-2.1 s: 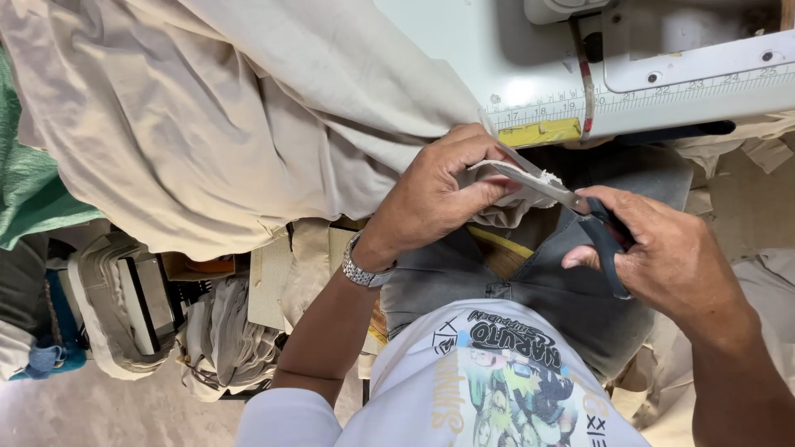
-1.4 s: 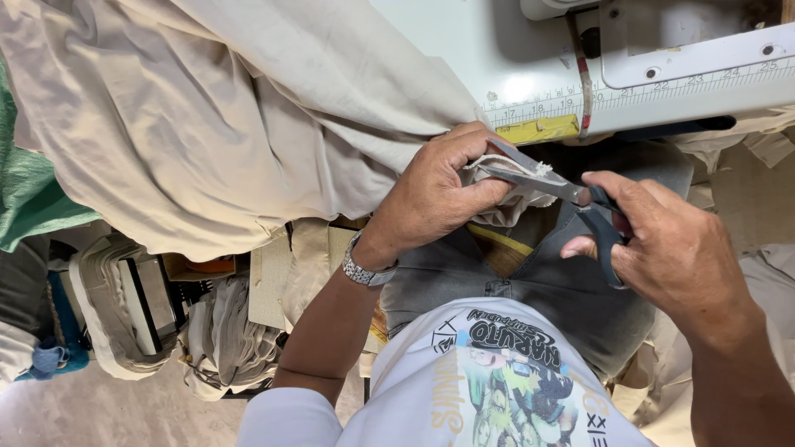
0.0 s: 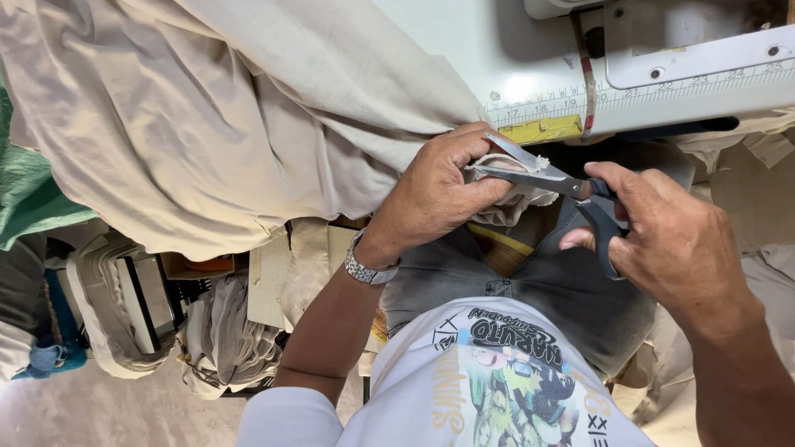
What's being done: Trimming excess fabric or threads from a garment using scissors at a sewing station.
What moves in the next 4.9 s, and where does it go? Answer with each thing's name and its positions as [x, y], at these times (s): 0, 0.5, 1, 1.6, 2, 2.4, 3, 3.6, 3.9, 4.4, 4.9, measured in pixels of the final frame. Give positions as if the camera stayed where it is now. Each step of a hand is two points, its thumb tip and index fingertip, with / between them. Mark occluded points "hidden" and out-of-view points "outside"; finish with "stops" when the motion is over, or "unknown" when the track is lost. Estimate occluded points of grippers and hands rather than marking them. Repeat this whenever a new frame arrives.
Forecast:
black-handled scissors: [579, 189] [580, 190] [578, 186] [575, 184] [580, 183] [578, 183] [581, 186] [574, 183] [623, 155] [622, 134] [721, 164]
beige garment: [332, 77] [335, 76] [336, 77] [336, 77] [336, 78] [335, 80] [336, 79] [333, 79] [330, 78] [330, 71] [312, 86]
left hand: [507, 179]/[531, 162] [511, 177]/[529, 166] [520, 172]/[528, 159] [511, 178]/[519, 172] [503, 178]/[517, 164] [506, 176]/[520, 162] [514, 173]/[523, 163] [513, 175]/[519, 160] [511, 175]/[510, 144] [464, 194]/[465, 187] [538, 159]/[528, 161]
right hand: [563, 247]/[593, 166] [569, 236]/[591, 174] [568, 235]/[588, 182] [562, 235]/[592, 162] [560, 241]/[593, 162] [561, 229]/[589, 160] [569, 235]/[591, 176] [563, 232]/[589, 173] [575, 214]/[604, 142] [532, 187]/[551, 147] [603, 204]/[634, 161]

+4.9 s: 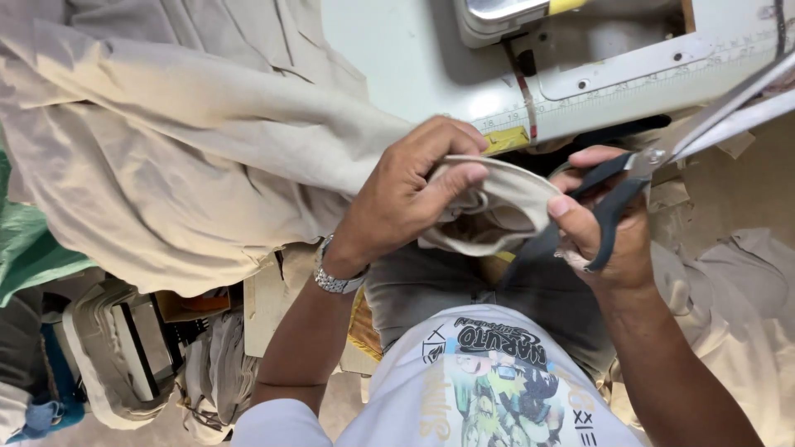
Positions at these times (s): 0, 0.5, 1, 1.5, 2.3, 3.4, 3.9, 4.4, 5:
black-handled scissors: [651, 159] [629, 170] [580, 192] [572, 218] [563, 222] [556, 220] [555, 218] stops
left hand: [481, 166]/[476, 169] [498, 180]/[479, 178] [499, 191]/[483, 163] [495, 202]/[491, 151] [506, 207]/[496, 137] [499, 206]/[492, 147] [493, 209]/[488, 147] [487, 207]/[482, 147] [487, 208]/[486, 145]
right hand: [556, 204]/[579, 163] [541, 205]/[564, 166] [572, 258]/[586, 177] [572, 274]/[590, 199] [561, 285]/[574, 209] [549, 283]/[567, 203] [545, 282]/[567, 196] [546, 285]/[567, 205] [550, 283]/[570, 194]

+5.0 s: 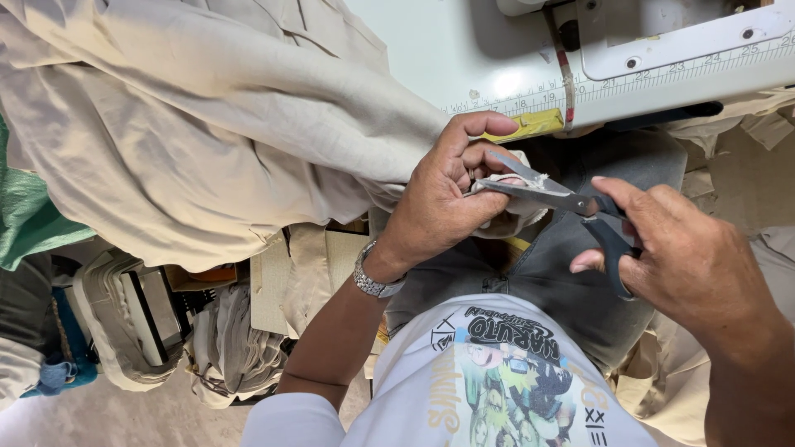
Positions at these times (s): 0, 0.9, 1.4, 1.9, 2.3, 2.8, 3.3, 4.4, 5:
black-handled scissors: [584, 205] [581, 207] [581, 212] [576, 198] [571, 191] [568, 198] stops
beige garment: [296, 103] [299, 103] [299, 104] [301, 100] [285, 104] [280, 96] [283, 98] [291, 98] [290, 98]
left hand: [509, 197]/[512, 129] [512, 199]/[518, 133] [511, 208]/[523, 127] [489, 223]/[464, 191] [450, 211]/[457, 206] [507, 188]/[488, 142] [509, 177]/[483, 147] [502, 186]/[485, 142] [498, 182]/[483, 132]
right hand: [571, 278]/[599, 183] [569, 278]/[592, 194] [574, 283]/[591, 197] [572, 273]/[574, 197] [572, 271]/[570, 197] [564, 275]/[562, 201] [557, 273]/[571, 192] stops

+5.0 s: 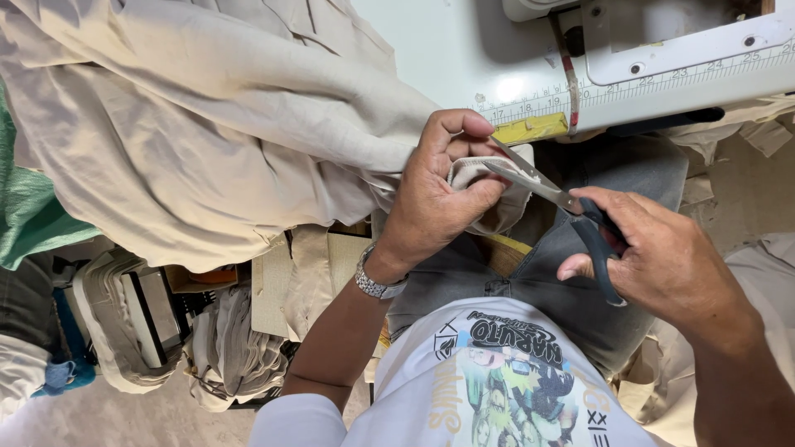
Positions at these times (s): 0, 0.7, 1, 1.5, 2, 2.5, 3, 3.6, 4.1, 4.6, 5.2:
left hand: [503, 183]/[489, 133] [507, 172]/[480, 129] [507, 174]/[483, 130] [508, 176]/[483, 131] [505, 188]/[492, 132] [514, 191]/[502, 135] [513, 194]/[502, 137] [514, 188]/[500, 135] [513, 182]/[497, 133] [505, 189]/[494, 135] [512, 195]/[508, 135]
right hand: [557, 279]/[575, 197] [551, 275]/[571, 187] [551, 273]/[567, 202] [548, 267]/[568, 197] [551, 275]/[568, 195] [557, 275]/[572, 198] [550, 274]/[565, 200] stops

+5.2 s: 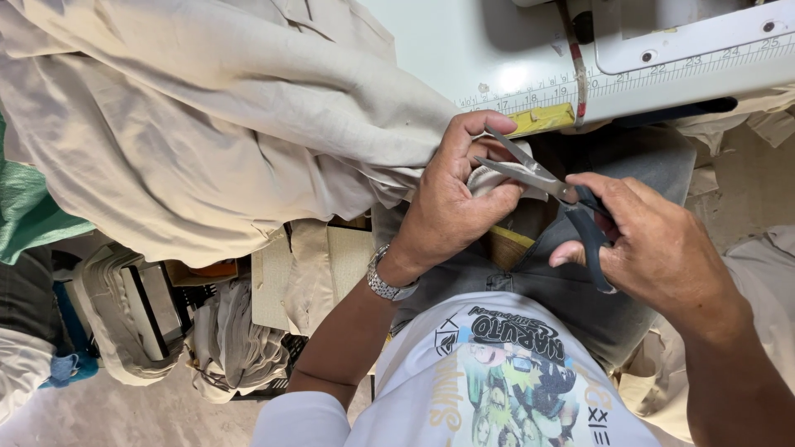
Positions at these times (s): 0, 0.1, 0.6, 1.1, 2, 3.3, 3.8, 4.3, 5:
black-handled scissors: [565, 192] [567, 195] [574, 198] [576, 201] [592, 186] [572, 189] [573, 193] stops
beige garment: [303, 89] [304, 90] [306, 90] [305, 92] [267, 105] [279, 86] [283, 87] stops
left hand: [516, 190]/[513, 128] [524, 185]/[510, 129] [516, 192]/[507, 118] [519, 193]/[492, 99] [408, 178]/[424, 160] [506, 171]/[489, 115] [513, 180]/[494, 117] [522, 184]/[497, 118] [520, 180]/[494, 119]
right hand: [550, 266]/[573, 183] [554, 264]/[575, 192] [564, 271]/[583, 186] [570, 271]/[578, 201] [584, 265]/[575, 196] [560, 263]/[576, 181] [561, 271]/[577, 181] [563, 273]/[582, 180] [560, 268]/[580, 190]

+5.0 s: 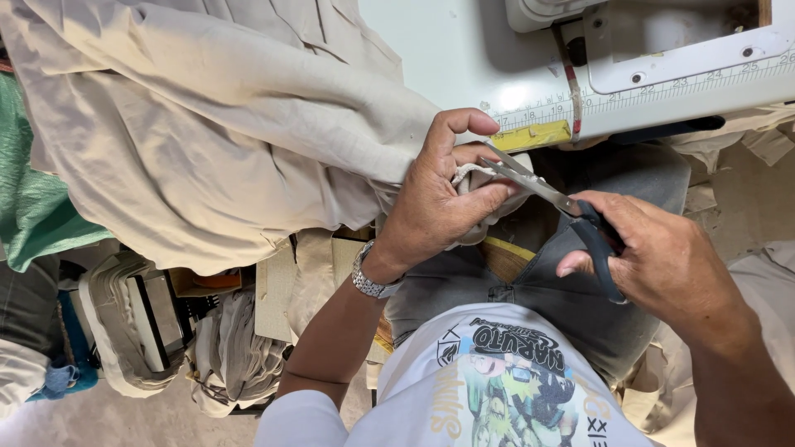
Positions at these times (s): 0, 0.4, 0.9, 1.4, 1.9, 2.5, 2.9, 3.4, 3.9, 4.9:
left hand: [517, 190]/[492, 133] [515, 190]/[493, 134] [515, 192]/[491, 130] [512, 194]/[497, 136] [513, 189]/[499, 133] [510, 196]/[505, 139] [516, 200]/[505, 142] [519, 201]/[509, 149] [516, 200]/[511, 147] [525, 202]/[516, 150]

